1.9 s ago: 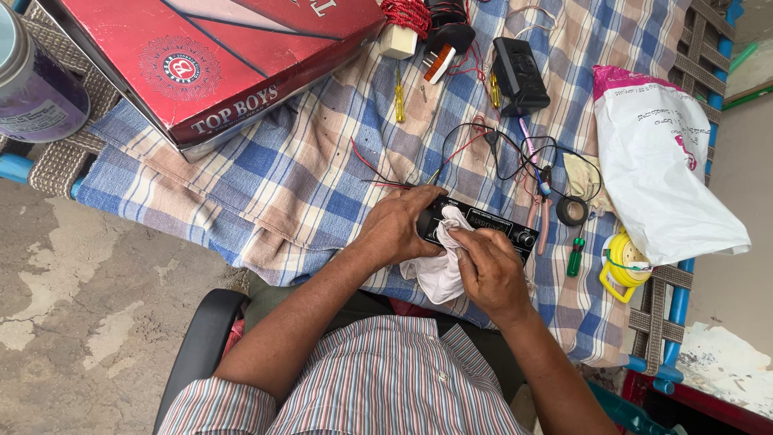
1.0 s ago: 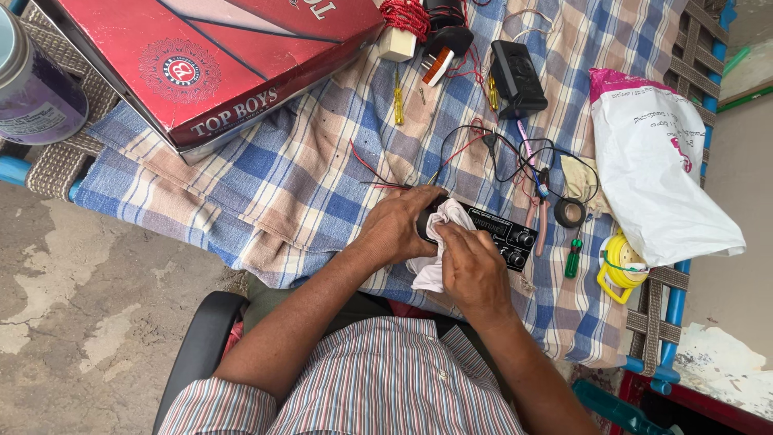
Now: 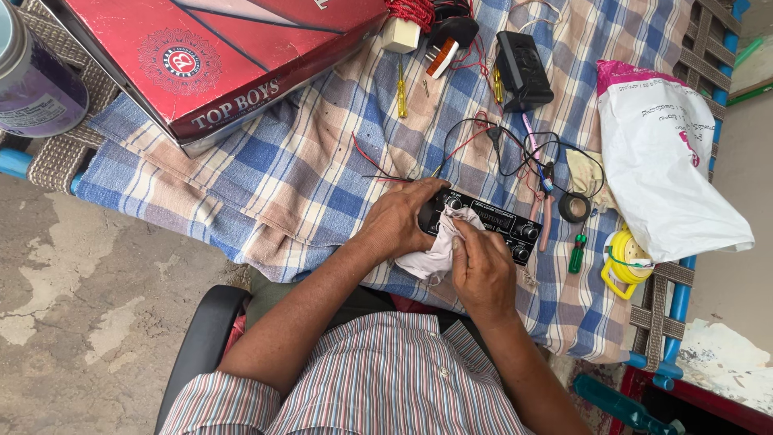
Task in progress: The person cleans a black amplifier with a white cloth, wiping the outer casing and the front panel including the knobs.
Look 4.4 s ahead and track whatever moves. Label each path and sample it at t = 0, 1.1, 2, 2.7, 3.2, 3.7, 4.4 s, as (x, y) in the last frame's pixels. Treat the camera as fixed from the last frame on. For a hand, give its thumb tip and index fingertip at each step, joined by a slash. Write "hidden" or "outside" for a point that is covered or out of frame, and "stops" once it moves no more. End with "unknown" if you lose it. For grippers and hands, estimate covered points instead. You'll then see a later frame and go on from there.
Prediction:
white cloth: (437, 245) (477, 248) (430, 240) (447, 229) (466, 257) (437, 260) (440, 246)
right hand: (454, 243)/(456, 223) (501, 229)/(500, 209) (436, 245)/(431, 221) (439, 240)/(435, 213) (484, 248)/(490, 231) (461, 256)/(454, 238) (445, 237)/(460, 222)

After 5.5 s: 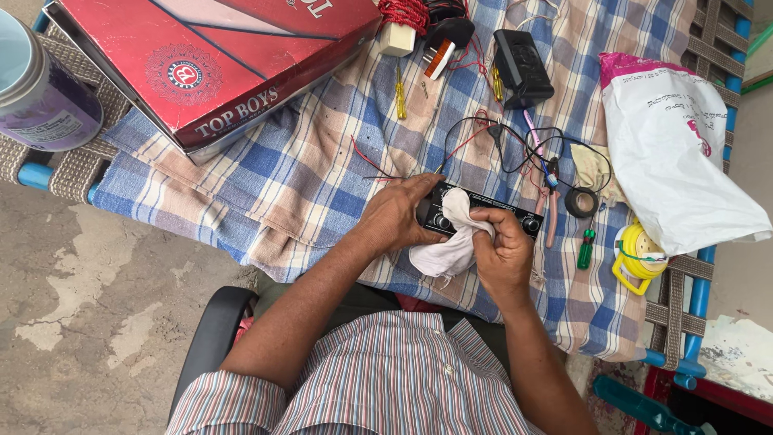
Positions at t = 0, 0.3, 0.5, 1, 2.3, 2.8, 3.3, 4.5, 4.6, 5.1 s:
white cloth: (452, 240) (428, 237) (466, 233) (422, 243) (436, 253) (439, 255) (442, 254) (453, 248) (445, 247) (456, 257)
right hand: (472, 230)/(469, 213) (444, 234)/(442, 209) (493, 206)/(497, 189) (440, 254)/(426, 231) (445, 253)/(443, 229) (450, 256)/(443, 239) (460, 254)/(451, 241) (470, 251)/(471, 231) (455, 249)/(460, 222) (483, 267)/(484, 248)

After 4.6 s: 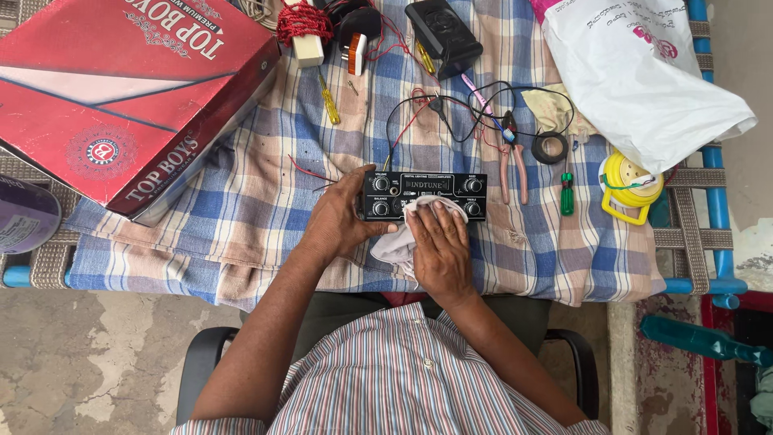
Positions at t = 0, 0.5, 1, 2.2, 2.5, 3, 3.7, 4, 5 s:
white cloth: (406, 239) (421, 246) (410, 241) (436, 240) (434, 242) (425, 211) (443, 237) (467, 255) (432, 229)
right hand: (419, 238)/(412, 211) (453, 248)/(445, 229) (438, 238)/(428, 216) (478, 216)/(486, 159) (470, 238)/(476, 210) (400, 229)/(396, 200) (478, 224)/(485, 205) (480, 216)/(486, 206) (435, 220)/(430, 205)

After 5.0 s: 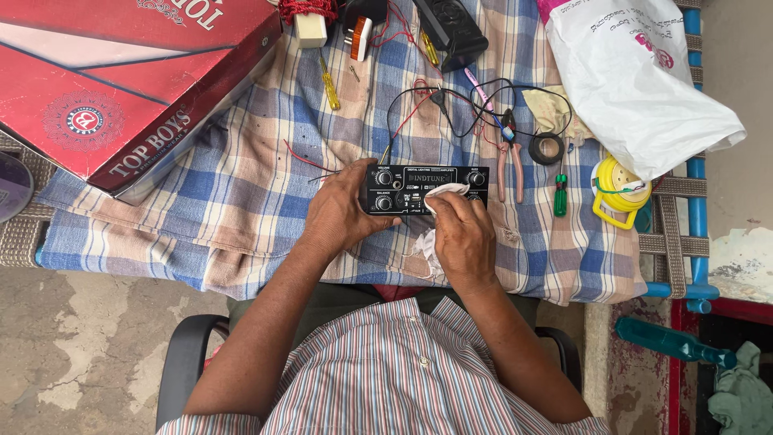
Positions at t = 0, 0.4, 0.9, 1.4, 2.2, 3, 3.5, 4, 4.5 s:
white cloth: (434, 224) (415, 203) (413, 195) (410, 198) (430, 225) (424, 240) (436, 236) (441, 235) (447, 231)
right hand: (437, 215)/(433, 199) (406, 213)/(401, 194) (405, 214)/(399, 198) (409, 215)/(399, 199) (439, 204)/(433, 188) (435, 225)/(432, 208) (453, 223)/(450, 210) (466, 226)/(462, 212) (468, 214)/(479, 186)

